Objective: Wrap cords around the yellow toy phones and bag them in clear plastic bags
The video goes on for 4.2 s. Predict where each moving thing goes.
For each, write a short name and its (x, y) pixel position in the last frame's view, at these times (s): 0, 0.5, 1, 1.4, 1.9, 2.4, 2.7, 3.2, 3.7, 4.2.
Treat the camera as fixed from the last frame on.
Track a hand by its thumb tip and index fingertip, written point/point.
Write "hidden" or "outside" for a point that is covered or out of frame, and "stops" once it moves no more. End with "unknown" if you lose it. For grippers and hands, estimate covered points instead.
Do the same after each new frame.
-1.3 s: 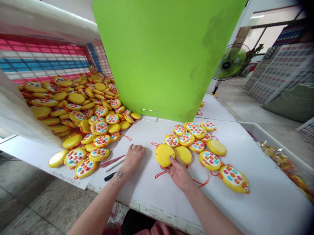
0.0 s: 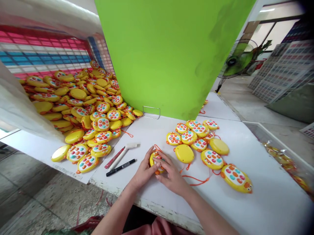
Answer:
yellow toy phone with orange cord: (156, 162) (158, 161) (158, 162) (159, 164) (159, 163) (158, 163) (158, 164) (194, 130) stops
yellow toy phone with orange cord: (88, 163) (88, 163) (88, 163) (88, 163) (88, 163) (88, 163) (88, 163) (88, 163) (97, 150) (112, 144)
left hand: (160, 163)/(154, 147) (158, 161)/(152, 146) (158, 160)/(157, 150) (158, 162)/(158, 152) (163, 172)/(156, 149) (158, 162)/(158, 152) (157, 161)/(158, 153) (119, 155)/(118, 146) (111, 150)/(107, 141) (121, 144)/(115, 134)
right hand: (158, 176)/(155, 159) (162, 165)/(161, 152) (163, 162)/(163, 150) (162, 163)/(161, 155) (163, 163)/(163, 151) (166, 159)/(161, 152) (163, 163)/(161, 153) (176, 153)/(172, 148) (165, 158)/(162, 155) (166, 160)/(162, 157)

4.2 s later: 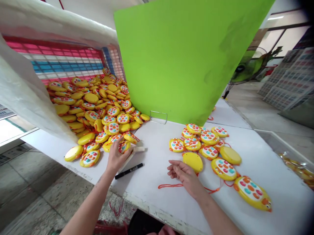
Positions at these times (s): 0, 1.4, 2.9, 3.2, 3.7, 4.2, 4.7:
yellow toy phone with orange cord: (123, 147) (163, 177) (165, 178) (193, 155) (210, 161) stops
yellow toy phone with orange cord: (130, 137) (130, 137) (130, 137) (130, 137) (140, 141) (166, 167) (163, 169)
left hand: (130, 148)/(124, 137) (162, 177)/(159, 163) (158, 174)/(159, 163) (164, 178)/(164, 166) (146, 144)/(144, 134) (166, 162)/(162, 152) (157, 167)/(157, 161)
right hand: (175, 166)/(170, 162) (167, 179)/(164, 163) (167, 177)/(165, 164) (191, 159)/(183, 154) (178, 164)/(173, 159) (165, 183)/(170, 155) (167, 176)/(164, 166)

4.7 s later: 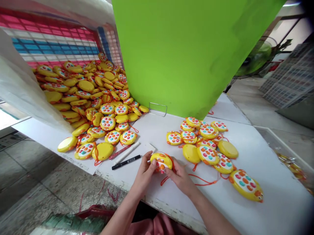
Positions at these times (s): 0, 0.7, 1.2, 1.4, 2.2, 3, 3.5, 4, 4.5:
yellow toy phone with orange cord: (161, 162) (164, 170) (163, 169) (163, 170) (162, 168) (165, 169) (165, 169) (163, 169) (169, 177)
left hand: (155, 159)/(155, 153) (170, 182)/(158, 154) (167, 178)/(158, 155) (167, 178)/(159, 157) (168, 175)/(157, 154) (162, 170)/(158, 154) (170, 177)/(160, 155) (157, 166)/(155, 152) (148, 163)/(148, 152)
right hand: (165, 168)/(162, 159) (167, 165)/(164, 158) (172, 161)/(164, 155) (172, 161)/(164, 156) (173, 162)/(166, 154) (167, 165)/(164, 156) (172, 161)/(165, 155) (161, 178)/(160, 156) (168, 186)/(167, 163)

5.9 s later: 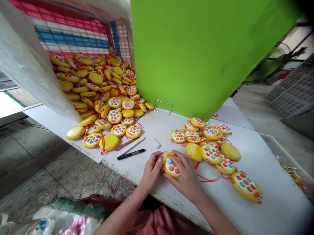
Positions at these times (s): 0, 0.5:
right hand: (168, 173)/(167, 157) (175, 158)/(170, 150)

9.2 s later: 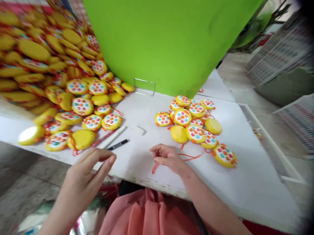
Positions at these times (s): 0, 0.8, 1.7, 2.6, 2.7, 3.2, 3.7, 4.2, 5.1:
yellow toy phone with orange cord: (111, 121) (138, 115) (159, 134) (216, 97) stops
yellow toy phone with orange cord: (82, 139) (82, 139) (82, 139) (80, 136) (79, 135) (149, 141) (143, 138) (148, 142) (171, 122)
left hand: (113, 163)/(112, 158) (139, 122)/(142, 112) (162, 150)/(151, 128) (93, 135)/(81, 130) (92, 134)/(81, 129) (154, 151)/(151, 129) (143, 137)/(138, 129) (144, 137)/(144, 129) (128, 131)/(125, 121)
right hand: (155, 160)/(151, 151) (168, 141)/(154, 137) (166, 142)/(159, 132) (172, 121)/(164, 119) (155, 134)/(150, 131) (158, 136)/(150, 132) (152, 147)/(151, 137) (155, 138)/(150, 131) (178, 125)/(171, 119)

